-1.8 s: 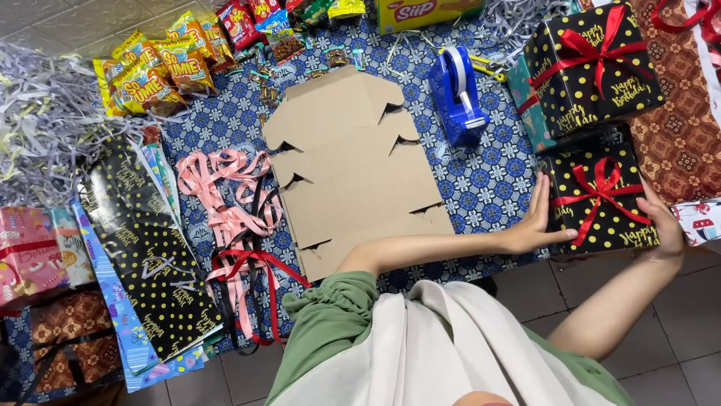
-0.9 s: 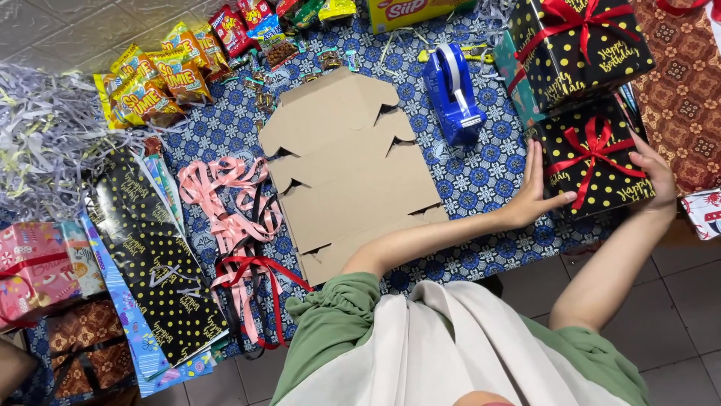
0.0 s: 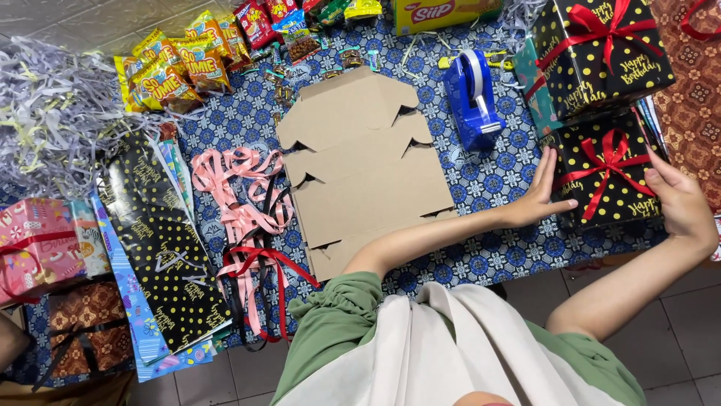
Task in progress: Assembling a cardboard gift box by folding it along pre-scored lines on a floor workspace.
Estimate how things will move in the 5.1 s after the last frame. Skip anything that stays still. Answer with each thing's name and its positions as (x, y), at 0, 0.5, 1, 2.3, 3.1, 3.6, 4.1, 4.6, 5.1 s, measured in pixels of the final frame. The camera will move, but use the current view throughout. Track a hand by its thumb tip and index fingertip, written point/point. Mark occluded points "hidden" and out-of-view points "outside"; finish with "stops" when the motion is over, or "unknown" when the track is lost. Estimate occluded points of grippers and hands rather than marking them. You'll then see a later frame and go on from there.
black polka-dot gift box with red ribbon: (605, 173) (605, 179) (602, 177) (588, 182) stops
die-cut cardboard box blank with red printed side: (364, 175) (364, 175) (364, 175) (364, 175) (363, 170) (350, 168) (350, 165) (338, 116) (340, 93)
left hand: (576, 205)/(554, 149) (580, 225)/(554, 186) (569, 217)/(549, 178) (360, 147)/(339, 124) (357, 148)/(350, 133) (324, 199)/(281, 188) (314, 218)/(304, 211) (291, 166)/(290, 152) (305, 134)/(297, 125)
right hand: (647, 171)/(653, 149) (650, 174)/(655, 154) (648, 174)/(659, 153) (338, 104)/(332, 81) (342, 81)/(339, 84) (372, 74)/(366, 75) (358, 66)/(350, 66) unknown

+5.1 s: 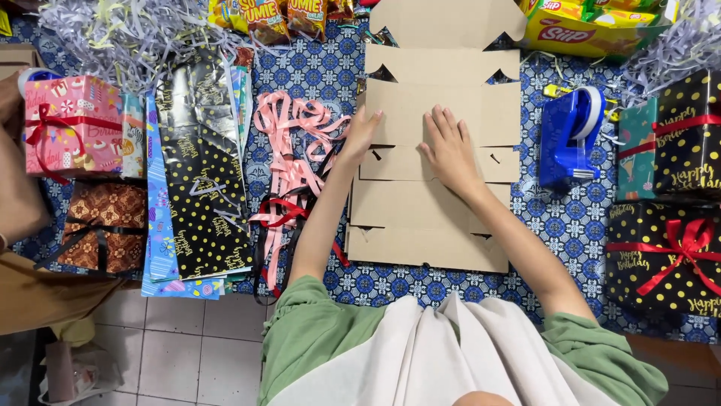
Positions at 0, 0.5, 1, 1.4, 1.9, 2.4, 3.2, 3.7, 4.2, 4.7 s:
left hand: (383, 109)/(375, 97) (425, 157)/(425, 129) (418, 163)/(417, 135) (422, 191)/(423, 150) (396, 177)/(420, 151) (387, 165)/(418, 149) (437, 146)/(447, 112) (432, 149)/(431, 120) (411, 150)/(407, 120) (410, 147)/(407, 118)
right hand: (420, 144)/(426, 116) (420, 154)/(426, 122) (431, 188)/(437, 150) (433, 187)/(435, 152) (432, 191)/(434, 158) (463, 166)/(441, 156) (450, 136)/(446, 106) (450, 137)/(447, 108) (396, 142)/(402, 113) (433, 145)/(437, 119)

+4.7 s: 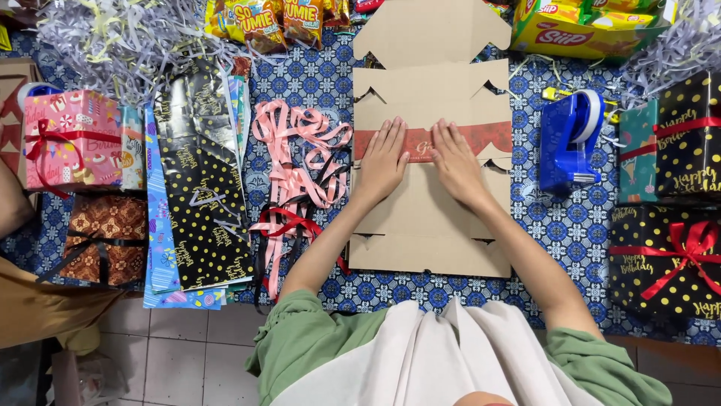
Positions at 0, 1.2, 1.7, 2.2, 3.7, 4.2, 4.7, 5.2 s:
left hand: (408, 154)/(405, 125) (426, 154)/(419, 122) (414, 152)/(395, 119) (398, 150)/(392, 118) (385, 150)/(380, 122) (385, 153)/(375, 122) (395, 163)/(379, 130) (367, 152)/(386, 144)
right hand: (431, 152)/(434, 126) (468, 147)/(478, 119) (453, 145)/(466, 116) (400, 154)/(403, 127) (468, 148)/(478, 122) (483, 146)/(488, 121) (467, 146)/(472, 132) (471, 157)/(463, 162)

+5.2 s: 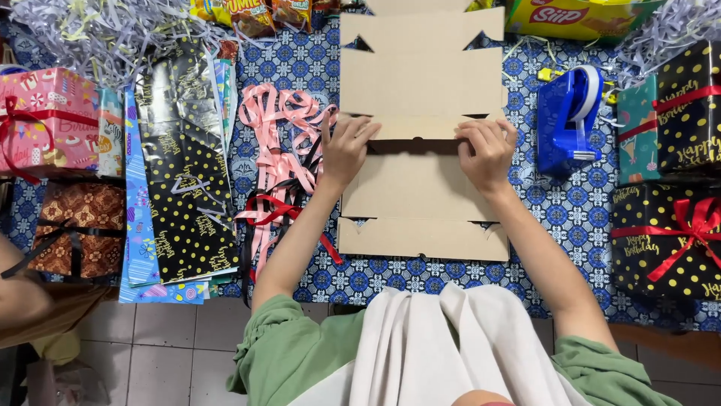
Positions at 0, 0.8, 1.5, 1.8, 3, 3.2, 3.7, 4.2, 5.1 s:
left hand: (358, 133)/(377, 124) (413, 152)/(416, 127) (440, 139)/(438, 113) (438, 141)/(441, 113) (450, 141)/(453, 116) (448, 142)/(455, 118) stops
right hand: (466, 134)/(458, 139) (467, 130)/(453, 133) (478, 131)/(467, 119) (488, 128)/(527, 99) (473, 132)/(459, 134) (480, 135)/(468, 116) (474, 137)/(465, 118) (461, 158)/(463, 147) (472, 138)/(463, 119)

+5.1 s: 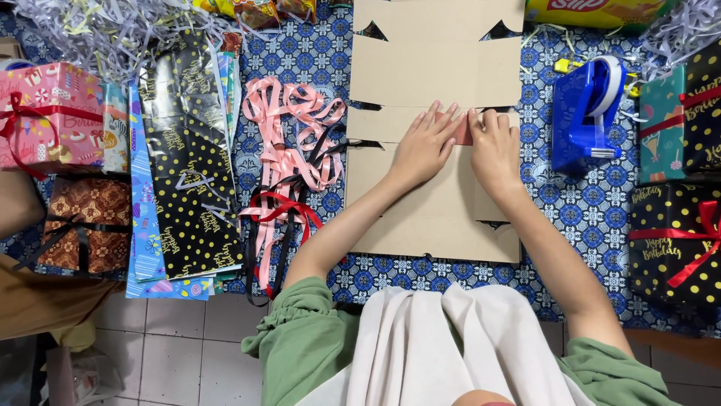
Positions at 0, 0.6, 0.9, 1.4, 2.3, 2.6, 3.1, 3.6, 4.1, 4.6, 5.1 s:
left hand: (453, 143)/(464, 116) (456, 148)/(464, 117) (456, 147)/(469, 118) (462, 142)/(452, 108) (452, 145)/(458, 112) (451, 146)/(456, 113) (452, 147)/(458, 112) (458, 148)/(467, 120) (448, 142)/(460, 115) (439, 139)/(442, 97) (441, 135)/(451, 113)
right hand: (481, 134)/(471, 114) (479, 146)/(472, 141) (466, 141)/(472, 113) (463, 141)/(470, 114) (451, 148)/(458, 117) (440, 158)/(446, 123) (454, 141)/(471, 112) (470, 141)/(477, 109) (470, 147)/(465, 113) (455, 157)/(464, 124) (454, 147)/(458, 117)

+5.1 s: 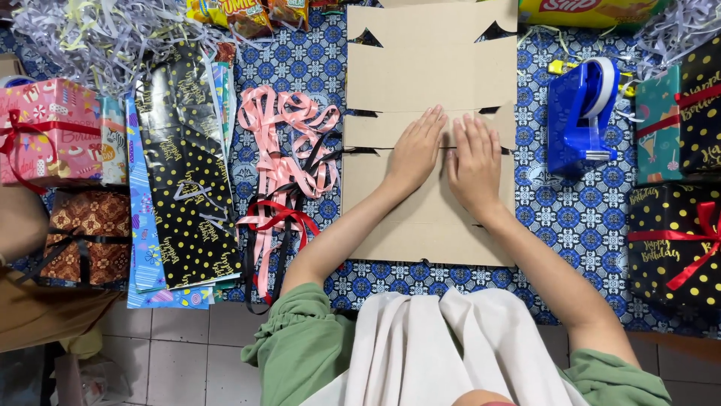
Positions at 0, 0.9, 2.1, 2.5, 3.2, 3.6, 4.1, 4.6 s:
left hand: (436, 139)/(445, 117) (353, 159)/(346, 121) (366, 132)/(352, 112) (417, 145)/(409, 125) (392, 171)/(386, 144) stops
right hand: (448, 152)/(451, 122) (449, 152)/(447, 128) (449, 152)/(448, 128) (449, 152)/(447, 129) (421, 169)/(414, 143) (416, 161)/(410, 144) (399, 155)/(387, 140) (391, 135)/(382, 124)

